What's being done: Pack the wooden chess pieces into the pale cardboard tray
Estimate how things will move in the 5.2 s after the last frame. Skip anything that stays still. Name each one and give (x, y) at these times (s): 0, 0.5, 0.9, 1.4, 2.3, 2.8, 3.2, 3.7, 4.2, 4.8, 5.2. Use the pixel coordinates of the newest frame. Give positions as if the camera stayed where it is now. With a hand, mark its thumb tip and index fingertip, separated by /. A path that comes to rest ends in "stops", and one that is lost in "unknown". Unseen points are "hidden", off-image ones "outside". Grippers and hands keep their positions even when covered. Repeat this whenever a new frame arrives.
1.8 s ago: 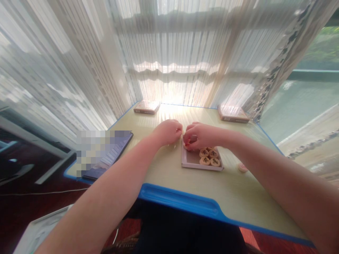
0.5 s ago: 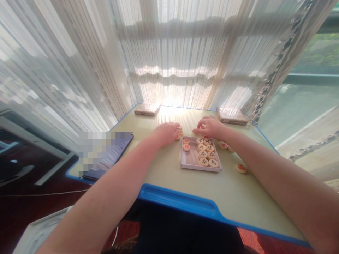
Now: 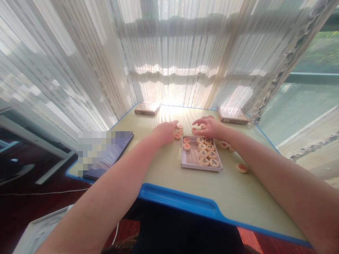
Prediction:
round wooden chess piece with red character: (195, 131) (196, 131) (187, 138) stops
left hand: (172, 133)/(177, 123) (172, 133)/(177, 124) (173, 133)/(178, 126) (174, 133)/(178, 127) (175, 133)/(178, 127) (181, 130)/(178, 130) (178, 127)/(178, 126) (178, 128)/(178, 122) (181, 129)/(181, 126) (176, 130)/(179, 125) (176, 128)/(179, 124)
right hand: (195, 133)/(193, 127) (195, 134)/(195, 131) (187, 142)/(186, 137) (187, 142)/(185, 139) (188, 138)/(185, 134) (201, 127)/(200, 123) (201, 130)/(199, 125) (203, 136)/(199, 123) (204, 127)/(200, 123) (225, 146)/(228, 128) (237, 164)/(232, 136)

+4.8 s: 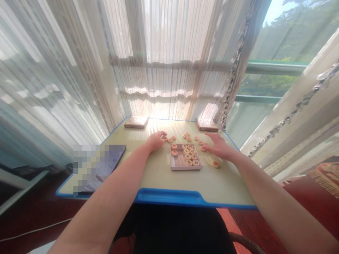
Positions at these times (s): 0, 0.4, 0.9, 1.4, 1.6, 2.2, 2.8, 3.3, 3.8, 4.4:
round wooden chess piece with red character: (216, 164) (215, 161) (210, 153) (206, 147) stops
right hand: (203, 148)/(205, 134) (213, 161)/(208, 141) (201, 145)/(200, 136) (203, 140)/(199, 138) (209, 139)/(203, 139) (207, 138)/(205, 138) (207, 139)/(202, 137) (207, 144)/(208, 137) (210, 143)/(205, 136) (208, 148)/(202, 141)

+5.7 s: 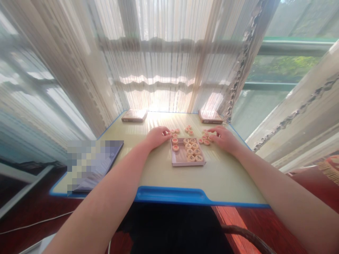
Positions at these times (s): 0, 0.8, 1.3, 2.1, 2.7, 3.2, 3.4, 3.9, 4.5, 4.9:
left hand: (171, 136)/(169, 134) (161, 123)/(159, 131) (162, 132)/(157, 127) (163, 132)/(156, 126) unknown
right hand: (211, 135)/(207, 130) (209, 135)/(206, 133) (208, 135)/(205, 129) (206, 129)/(205, 131) (201, 133)/(200, 132) (201, 133)/(198, 134) (201, 134)/(198, 134) (210, 134)/(205, 131) (204, 135)/(201, 131) (199, 133)/(199, 131)

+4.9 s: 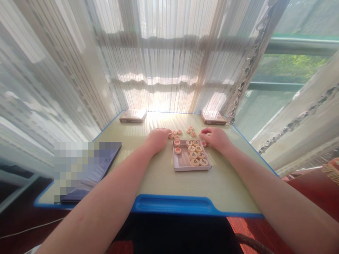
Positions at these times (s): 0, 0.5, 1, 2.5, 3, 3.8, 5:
round wooden chess piece with red character: (202, 135) (178, 146) stops
right hand: (201, 134)/(202, 132) (179, 148)/(179, 146) (179, 152)/(176, 153) (180, 150)/(178, 151) (205, 134)/(200, 131) (206, 141)/(201, 135) (196, 135)/(198, 135)

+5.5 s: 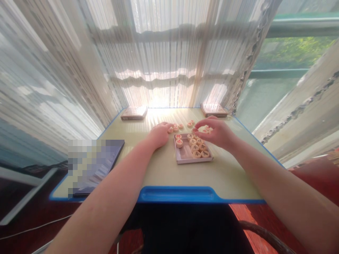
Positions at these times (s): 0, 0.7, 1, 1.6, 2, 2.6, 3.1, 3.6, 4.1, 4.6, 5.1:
round wooden chess piece with red character: (195, 131) (183, 154) (183, 154) (181, 151) stops
left hand: (165, 133)/(174, 126) (165, 131)/(173, 127) (166, 131)/(173, 128) (166, 131)/(173, 128) (166, 132)/(173, 128) (166, 131)/(174, 126) (166, 130)/(172, 122) (171, 129)/(171, 125) stops
right hand: (196, 133)/(195, 130) (185, 156)/(183, 158) (185, 153)/(183, 157) (184, 152)/(181, 153) (182, 152)/(181, 153) (181, 152)/(182, 153) (181, 150)/(183, 151) (199, 128)/(195, 130) (207, 131)/(203, 130) (209, 130)/(203, 125) (204, 129)/(203, 128)

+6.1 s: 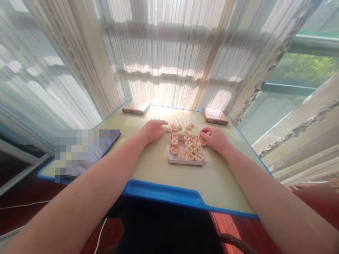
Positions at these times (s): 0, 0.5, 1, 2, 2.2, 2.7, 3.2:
right hand: (201, 133)/(200, 134) (202, 134)/(199, 133) (199, 135)/(188, 132) (199, 131)/(200, 131) (204, 129)/(202, 127) (199, 132)/(199, 131) (198, 133)/(199, 133)

